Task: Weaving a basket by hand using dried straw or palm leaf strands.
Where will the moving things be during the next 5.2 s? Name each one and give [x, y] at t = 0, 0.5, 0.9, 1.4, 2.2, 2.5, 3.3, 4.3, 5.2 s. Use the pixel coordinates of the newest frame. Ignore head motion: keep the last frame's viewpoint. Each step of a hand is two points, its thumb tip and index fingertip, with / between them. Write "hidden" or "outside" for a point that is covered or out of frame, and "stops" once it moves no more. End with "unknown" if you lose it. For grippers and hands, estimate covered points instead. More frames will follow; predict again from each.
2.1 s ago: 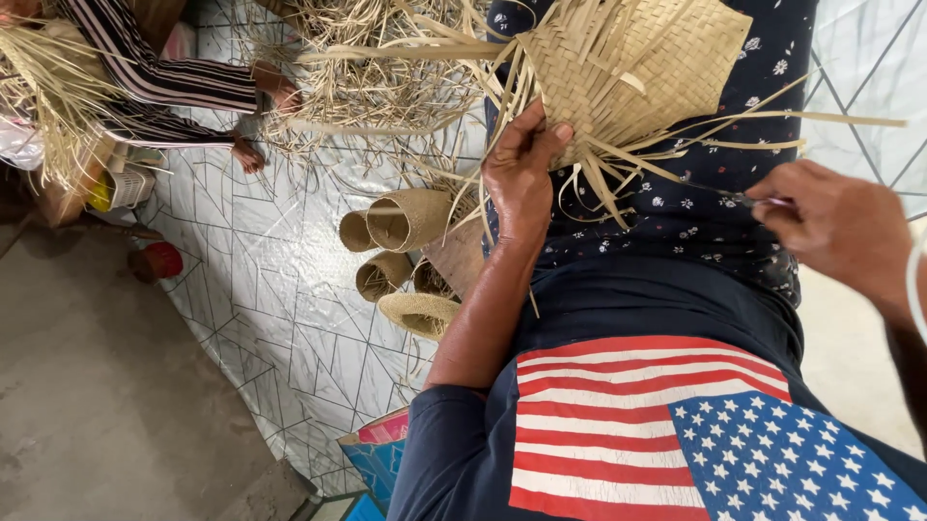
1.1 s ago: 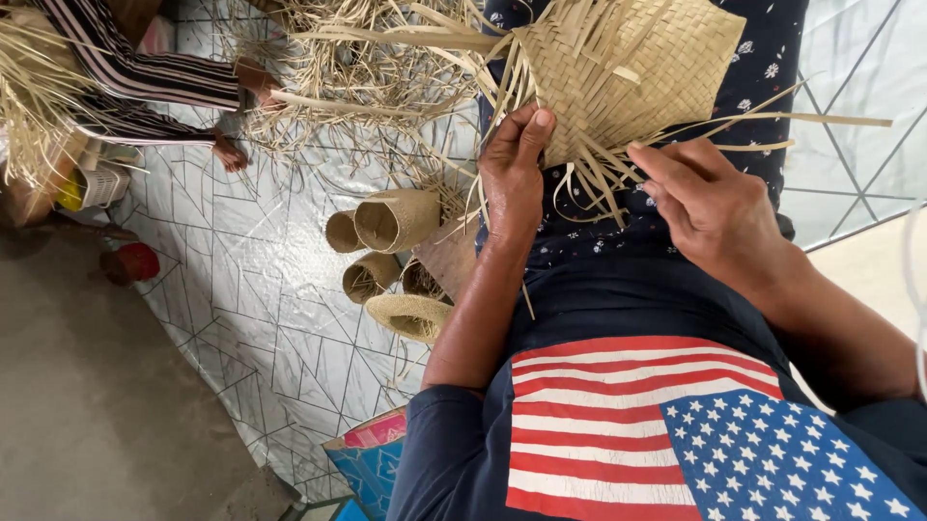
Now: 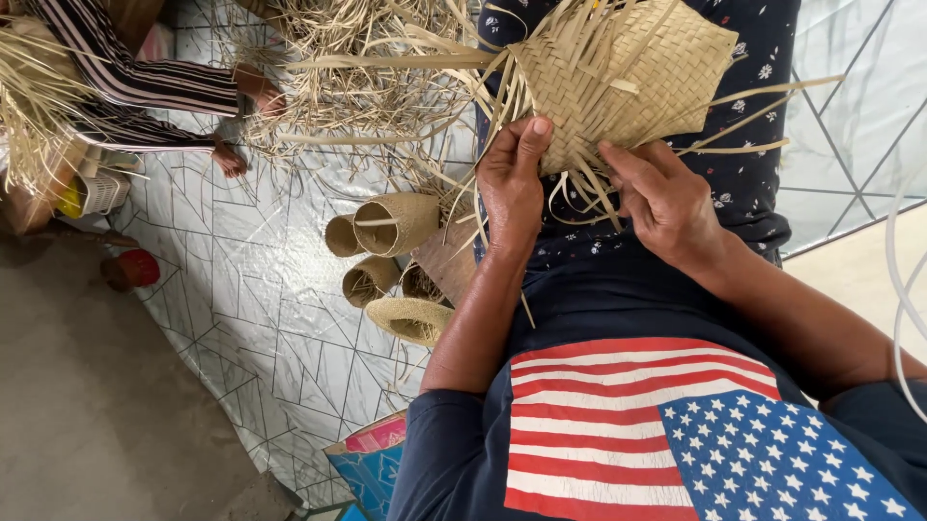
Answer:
left hand: [536, 123]/[546, 127] [548, 133]/[542, 112] [552, 137]/[548, 120] [560, 136]/[558, 123] [539, 113]/[548, 149] [526, 97]/[542, 132] [527, 110]/[537, 137] [566, 141]/[566, 136] [546, 147]/[534, 151]
right hand: [621, 171]/[599, 143] [626, 179]/[591, 140] [625, 161]/[592, 138] [622, 152]/[616, 139] [608, 152]/[608, 146] [609, 155]/[607, 145] [604, 165]/[601, 156] [610, 157]/[607, 158] [613, 151]/[614, 138]

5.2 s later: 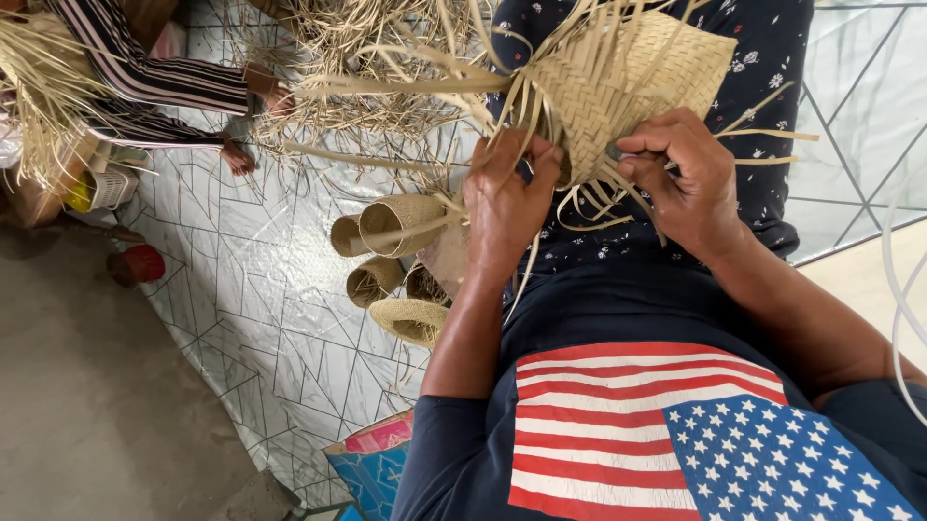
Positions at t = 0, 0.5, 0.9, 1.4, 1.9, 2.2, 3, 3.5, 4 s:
small metal weaving knife: [614, 151] [608, 157] [608, 157] [612, 157] [615, 159] [615, 159] [613, 171] [617, 171] [621, 177]
left hand: [553, 149]/[541, 152] [556, 189]/[550, 172] [579, 249]/[586, 242] [620, 244]/[608, 222] [561, 155]/[545, 149] [561, 152]/[546, 147] [576, 160]/[572, 124] [570, 151]/[554, 132] [562, 149]/[545, 124]
right hand: [620, 153]/[621, 141] [616, 155]/[614, 147] [618, 157]/[619, 145] [622, 156]/[623, 143] [622, 159]/[623, 147] [624, 159]/[622, 149] [622, 171]/[620, 158] [624, 172]/[616, 155] [625, 185]/[620, 170]

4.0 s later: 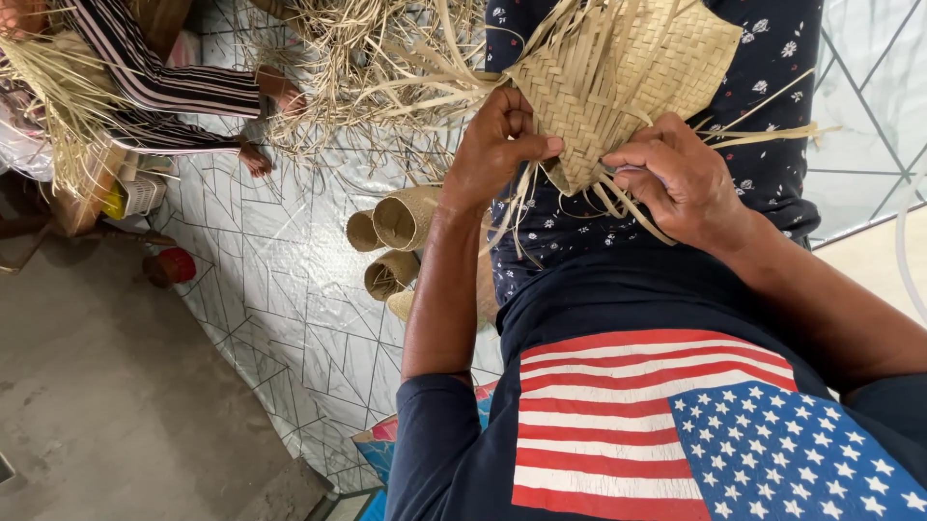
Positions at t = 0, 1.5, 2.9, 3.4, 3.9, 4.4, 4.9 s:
unfinished woven straw basket: [617, 84] [619, 74] [614, 61] [614, 70] [589, 89] [583, 92] [594, 105]
small metal weaving knife: [613, 168] [662, 163] [662, 148] [633, 173] [637, 210] [704, 238] [717, 250]
left hand: [553, 142]/[535, 117] [535, 206]/[517, 198] [580, 237]/[559, 208] [562, 137]/[532, 115] [511, 119]/[486, 90] [505, 121]/[480, 85] [493, 110]/[504, 117]
right hand: [618, 175]/[611, 161] [667, 174]/[669, 155] [668, 158]/[663, 145] [628, 174]/[625, 160] [666, 233]/[656, 216] [747, 247]/[733, 234] [733, 272]/[743, 259]

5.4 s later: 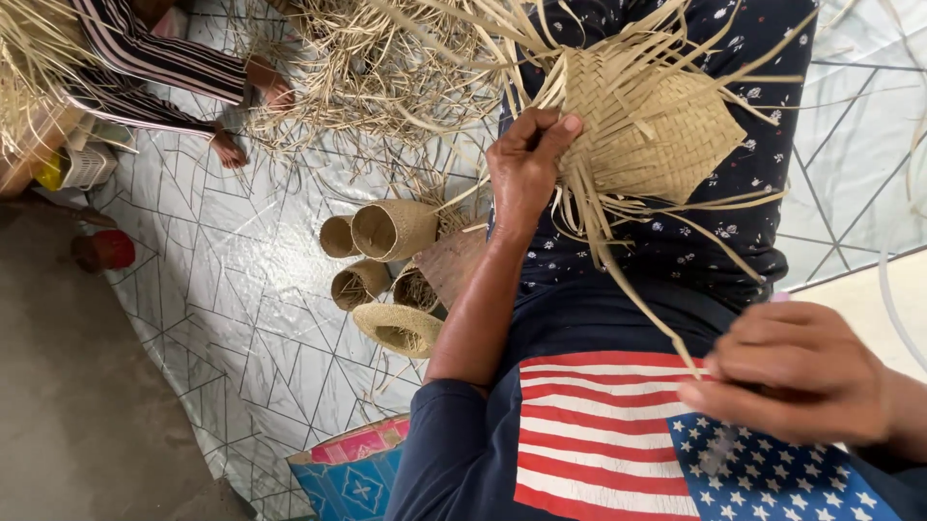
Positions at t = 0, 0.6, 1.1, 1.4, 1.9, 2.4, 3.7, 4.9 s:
unfinished woven straw basket: [640, 123] [637, 109] [640, 110] [641, 115] [634, 112] [624, 113] [631, 116] [643, 113]
small metal weaving knife: [724, 434] hidden hidden hidden hidden [647, 186] hidden hidden
left hand: [572, 124]/[571, 127] [551, 120]/[562, 119] [581, 132]/[567, 109] [561, 117]/[560, 109] [543, 115]/[549, 119] [524, 110]/[537, 138] [576, 119]/[569, 131] [562, 126]/[577, 133]
right hand: [706, 397]/[706, 391] [606, 168]/[617, 174] [590, 182]/[611, 183] [605, 202]/[618, 180] [629, 182]/[612, 157] [636, 197]/[622, 153] [647, 210]/[619, 166] [629, 174]/[604, 156]

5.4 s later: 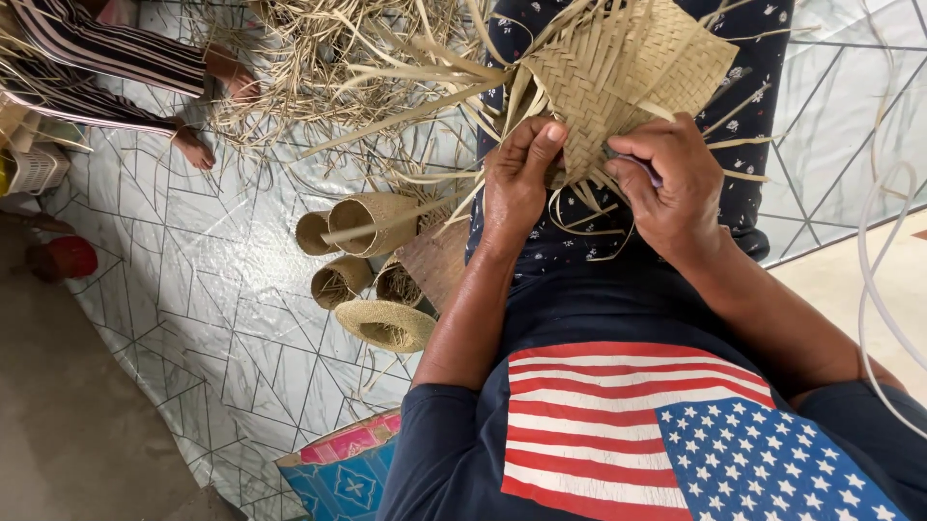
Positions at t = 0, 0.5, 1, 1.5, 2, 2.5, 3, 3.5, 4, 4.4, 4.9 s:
small metal weaving knife: [620, 156] [614, 159] [617, 150] [614, 153] [612, 152] [618, 152] [616, 153] [613, 156] [613, 158] [617, 169] [649, 173]
left hand: [558, 128]/[569, 139] [559, 138]/[544, 126] [564, 153]/[545, 163] [586, 335]/[598, 309] [550, 211]/[555, 171] [535, 146]/[532, 156] [532, 146]/[531, 161] [548, 133]/[543, 119] [553, 140]/[567, 137] [565, 137]/[534, 128] [563, 140]/[539, 150]
right hand: [610, 151]/[613, 134] [612, 154]/[610, 137] [616, 151]/[615, 135] [613, 157]/[614, 142] [622, 150]/[613, 137] [628, 146]/[614, 131] [622, 150]/[611, 135] [621, 157]/[613, 139] [622, 163]/[619, 146] [620, 169]/[610, 150] [622, 175]/[609, 168]

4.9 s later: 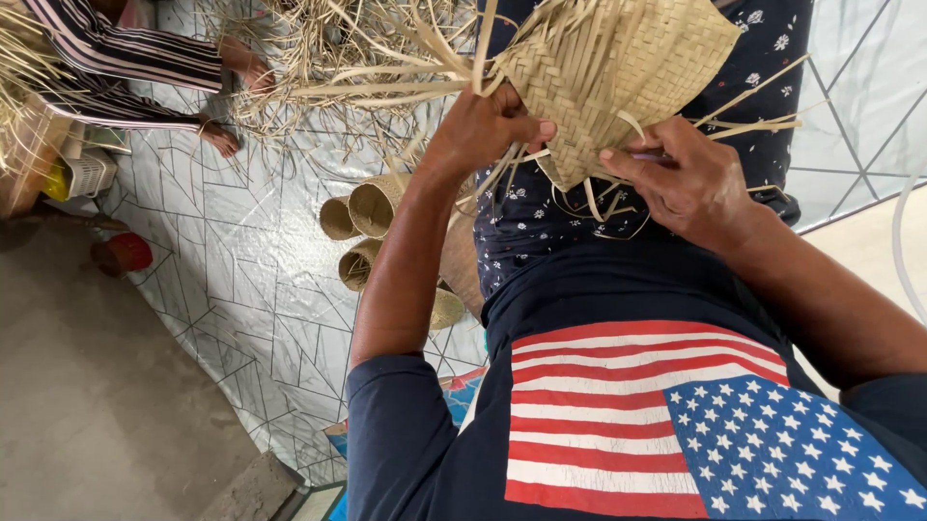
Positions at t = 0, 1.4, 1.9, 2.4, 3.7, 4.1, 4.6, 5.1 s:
unfinished woven straw basket: [614, 69] [607, 63] [600, 55] [576, 81] [593, 74] [597, 80] [602, 86] [609, 71]
small metal weaving knife: [646, 153] hidden outside [923, 96] [614, 163] [602, 180] [588, 192] hidden
left hand: [554, 122]/[531, 134] [536, 107]/[530, 106] [518, 100]/[512, 83] [508, 31]/[496, 23] [530, 120]/[514, 106] [535, 107]/[532, 97] [531, 91]/[532, 93] [531, 106]/[532, 78]
right hand: [619, 156]/[601, 151] [895, 181]/[904, 181] outside [882, 109]/[885, 93] [573, 153]/[576, 138] [569, 160]/[569, 155] [560, 178]/[574, 171] [565, 206]/[577, 145]

